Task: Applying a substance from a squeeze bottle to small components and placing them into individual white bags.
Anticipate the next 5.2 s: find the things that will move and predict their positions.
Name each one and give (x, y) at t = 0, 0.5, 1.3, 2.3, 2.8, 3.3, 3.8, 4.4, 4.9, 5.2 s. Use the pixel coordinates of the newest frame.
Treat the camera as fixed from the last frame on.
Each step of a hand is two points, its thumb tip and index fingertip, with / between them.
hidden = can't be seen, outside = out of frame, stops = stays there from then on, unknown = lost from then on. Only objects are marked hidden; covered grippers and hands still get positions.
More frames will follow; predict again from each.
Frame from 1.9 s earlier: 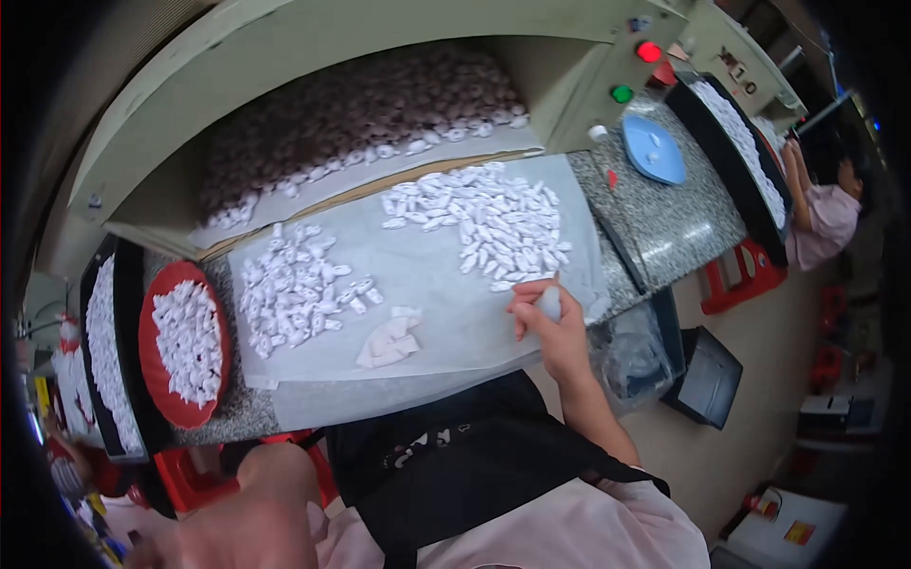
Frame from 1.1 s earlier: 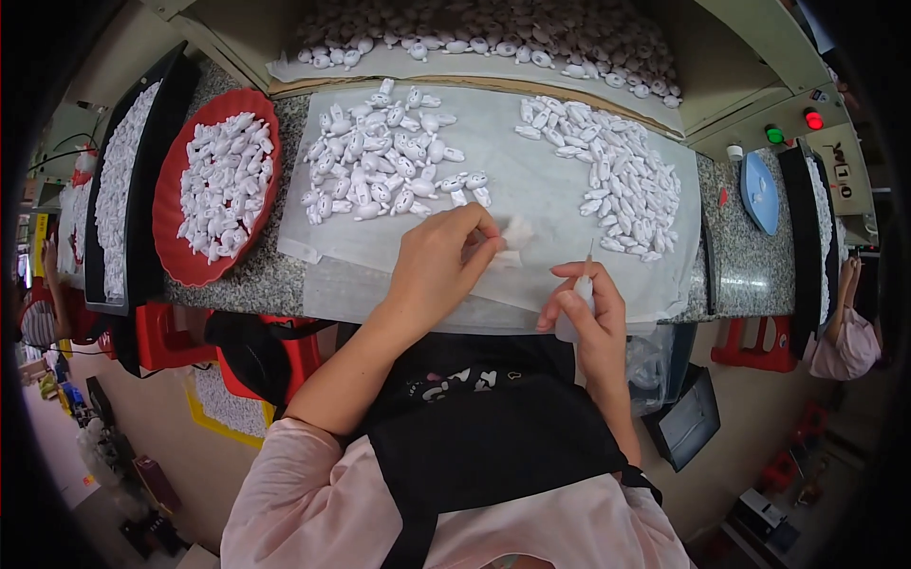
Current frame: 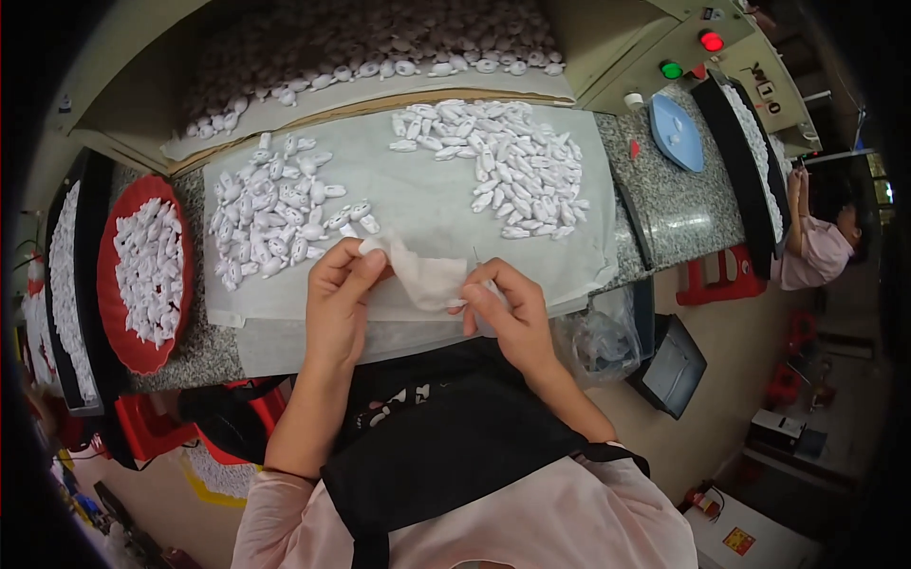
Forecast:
translucent squeeze bottle: (484, 302) (530, 279) (530, 277) (482, 326) (474, 338) (476, 344) (496, 349) (492, 357) (505, 359) (496, 355)
white tissue: (421, 275) (456, 276) (473, 268) (460, 256) (462, 258) (457, 254) (448, 226) (478, 267) (419, 226) (381, 268)
left hand: (382, 251)/(389, 253) (440, 266)/(440, 268) (444, 268)/(446, 262) (442, 267)/(455, 260) (449, 275)/(467, 274) (453, 275)/(468, 273) (438, 239)/(452, 224) (470, 291)/(486, 282) (417, 245)/(427, 229) (381, 301)/(387, 285)
right hand: (478, 286)/(476, 289) (491, 280)/(497, 267) (494, 274)/(510, 255) (479, 288)/(468, 291) (467, 294)/(457, 306) (470, 297)/(459, 315) (497, 305)/(483, 326) (493, 302)/(478, 334) (505, 308)/(491, 337) (496, 305)/(482, 332)

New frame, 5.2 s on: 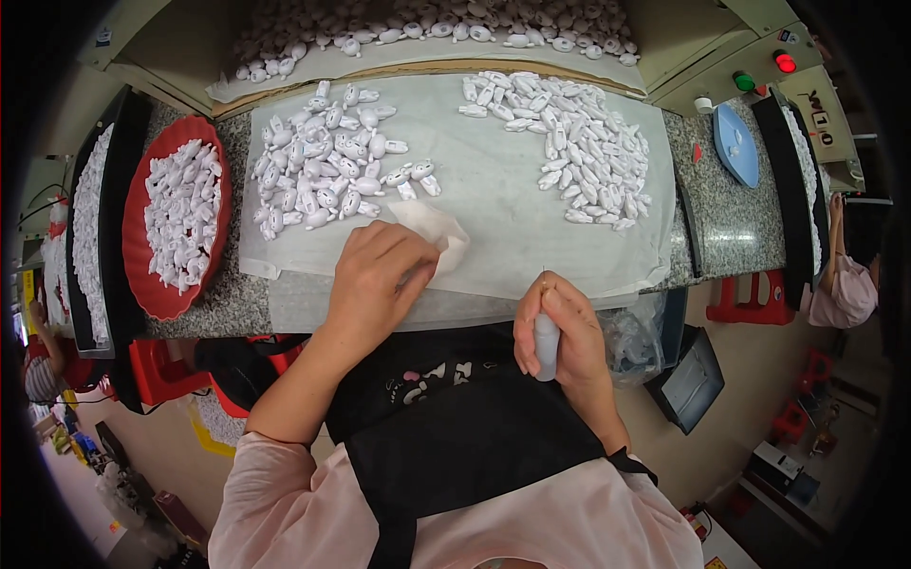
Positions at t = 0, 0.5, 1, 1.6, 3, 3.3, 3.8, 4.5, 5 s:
translucent squeeze bottle: (545, 341) (595, 302) (606, 279) (589, 276) (572, 266) (616, 239) (583, 244) (609, 222) (781, 194)
white tissue: (434, 235) (377, 233) stops
white figurine head: hidden hidden hidden hidden (425, 244) (460, 219) (457, 220) (435, 245) (683, 158)
left hand: (429, 270)/(438, 254) (398, 254)/(404, 230) (397, 18)/(393, 10) (382, 0)/outside (423, 258)/(427, 211) (438, 227)/(449, 185) (436, 226)/(448, 192) (435, 251)/(409, 166) (684, 184)/(656, 51)
right hand: (552, 289)/(533, 316) (616, 268)/(596, 270) (596, 283)/(602, 264) (566, 277)/(594, 259) (547, 269)/(568, 240) (596, 245)/(603, 206) (586, 260)/(587, 219) (613, 237)/(614, 202) (792, 217)/(791, 162)

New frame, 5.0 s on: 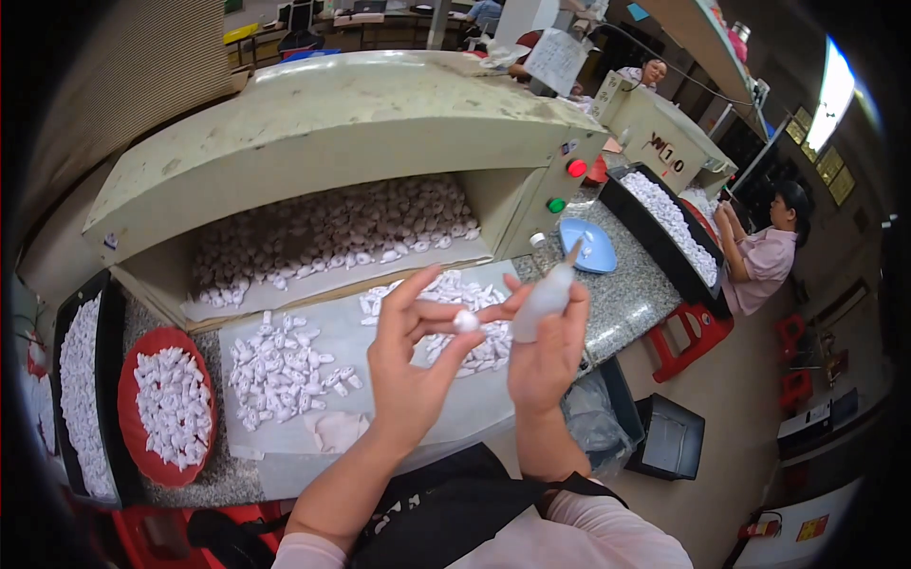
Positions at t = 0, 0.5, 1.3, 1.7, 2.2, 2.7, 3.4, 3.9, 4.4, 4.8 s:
translucent squeeze bottle: (544, 300) (557, 291) (476, 350) (442, 403) (427, 417) (428, 425) stops
white figurine head: (465, 323) (468, 328) (364, 395) (364, 407) (366, 406) stops
left hand: (476, 334)/(432, 274) (475, 354)/(440, 322) (348, 405)/(356, 384) (354, 417)/(357, 393) (359, 417)/(363, 392) stops
right hand: (549, 310)/(552, 271) (578, 307)/(561, 261) (474, 361)/(481, 331) (435, 420)/(460, 379) (412, 443)/(446, 398) (411, 452)/(443, 408) (408, 453)/(438, 412) (407, 459)/(429, 418) stops

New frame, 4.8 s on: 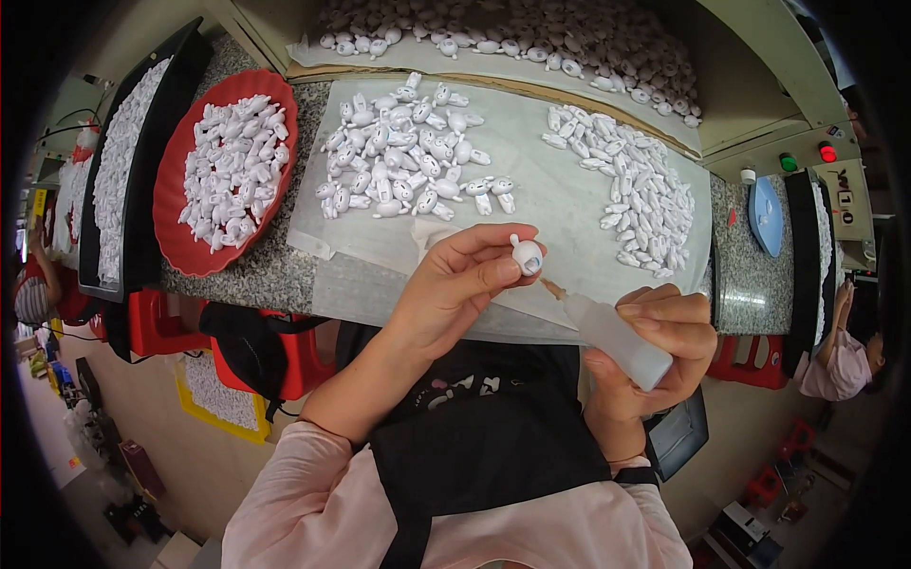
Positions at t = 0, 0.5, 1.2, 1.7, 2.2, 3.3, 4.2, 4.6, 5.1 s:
translucent squeeze bottle: (616, 339) (637, 195) (600, 156) (618, 278) (611, 288) (608, 312) (607, 343) (621, 328) (621, 323)
white figurine head: (527, 256) (489, 217) (485, 224) (510, 236) (518, 246) (523, 291) (541, 272) (548, 273) (551, 286)
white figurine body: hidden hidden (574, 141) (554, 250) (549, 254) (550, 294) (560, 292) (571, 290) (575, 293)
left hand: (510, 269)/(526, 232) (470, 225)/(482, 188) (475, 244)/(480, 200) (504, 256)/(508, 214) (509, 267)/(515, 226) (515, 302)/(530, 275) (523, 290)/(542, 255) (538, 295)/(553, 252) (539, 294)/(567, 266)
right hand: (558, 355)/(642, 326) (629, 201)/(651, 184) (577, 152)/(582, 141) (558, 261)/(570, 244) (551, 271)/(566, 255) (564, 306)/(565, 291) (553, 300)/(581, 290) (560, 304)/(585, 286) (571, 305)/(587, 294)

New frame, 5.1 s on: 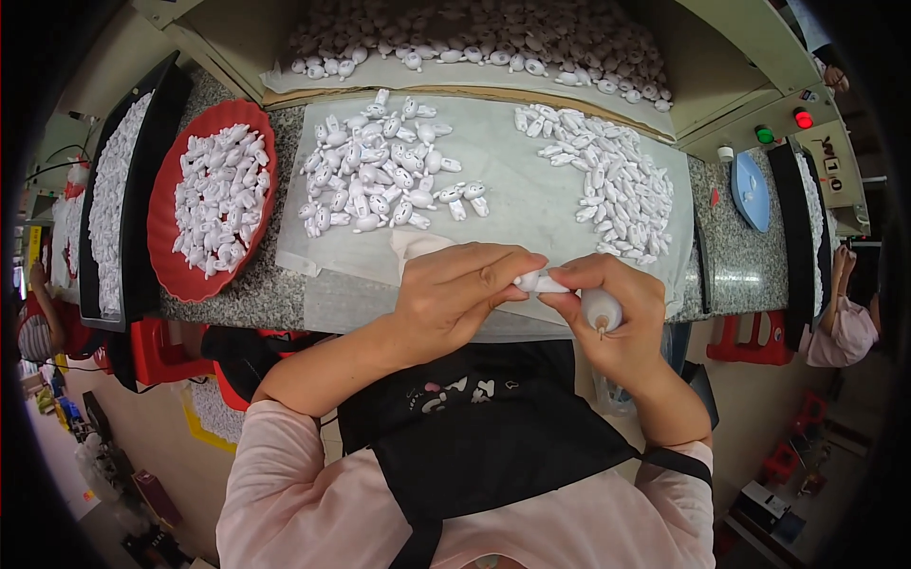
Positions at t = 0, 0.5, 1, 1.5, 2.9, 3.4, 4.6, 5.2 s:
translucent squeeze bottle: (601, 310) (590, 293) (582, 294) (609, 284) (577, 317) (588, 327) (592, 281) (593, 283)
white figurine head: (527, 280) (519, 273) (510, 273) (533, 266) (525, 253) (540, 264) (454, 161) (454, 161)
white figurine body: (551, 284) (540, 275) (531, 276) (556, 267) (542, 267) (552, 278) (469, 169) (469, 169)
left hand: (517, 290)/(539, 260) (513, 279)/(533, 252) (502, 277)/(524, 256) (521, 275)/(544, 243) (510, 272)/(534, 236) (529, 285)/(556, 246) (448, 69)/(447, 58) (475, 57)/(480, 48)
right hand: (550, 297)/(563, 285) (549, 286)/(560, 273) (538, 285)/(552, 268) (552, 282)/(563, 268) (542, 275)/(563, 268) (555, 279)/(575, 273) (559, 267)/(570, 246) (563, 262)/(574, 246)

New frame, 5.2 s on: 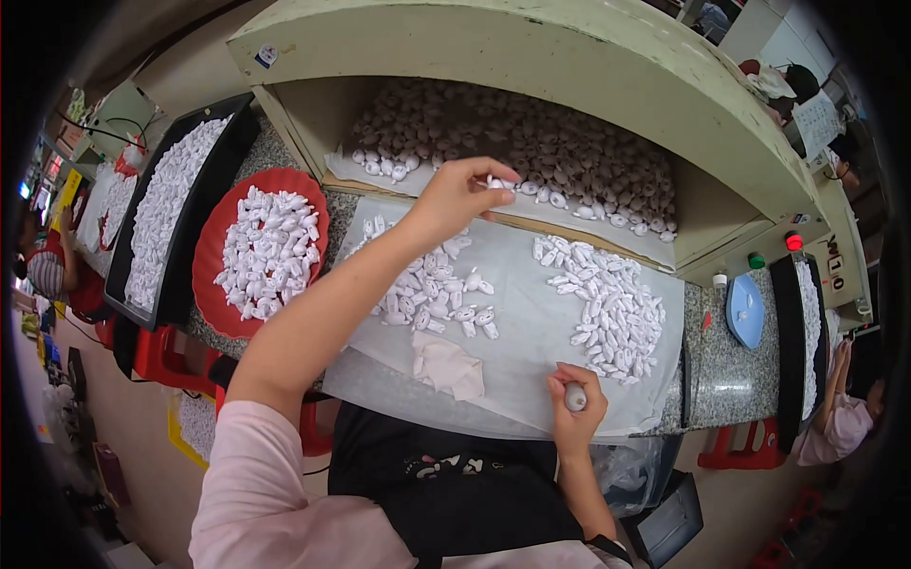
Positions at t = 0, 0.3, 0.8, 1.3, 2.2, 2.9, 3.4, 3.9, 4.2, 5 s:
translucent squeeze bottle: (575, 397) (577, 393) (581, 392) (575, 395) hidden (580, 389) (572, 397) (689, 428) (622, 416) (621, 388)
white figurine head: (498, 185) (526, 271) (532, 286) (622, 333) (846, 437) (493, 347) (473, 359) (509, 371) (536, 376) (527, 350)
left hand: (505, 191)/(511, 180) (515, 258)/(535, 252) (514, 275)/(536, 252) (611, 355)/(640, 298) (822, 445)/(857, 421) (480, 343)/(490, 321) (467, 370)/(476, 351) (504, 380)/(511, 358) (531, 385)/(536, 362) (515, 358)/(529, 334)
right hand: (552, 377)/(563, 365) (554, 377)/(564, 366) (557, 374)/(567, 365) (554, 374)/(567, 363) (560, 380)/(573, 369) (553, 372)/(566, 356) (547, 378)/(557, 364) (652, 431)/(660, 423) (585, 418)/(594, 413) (606, 406)/(623, 369)

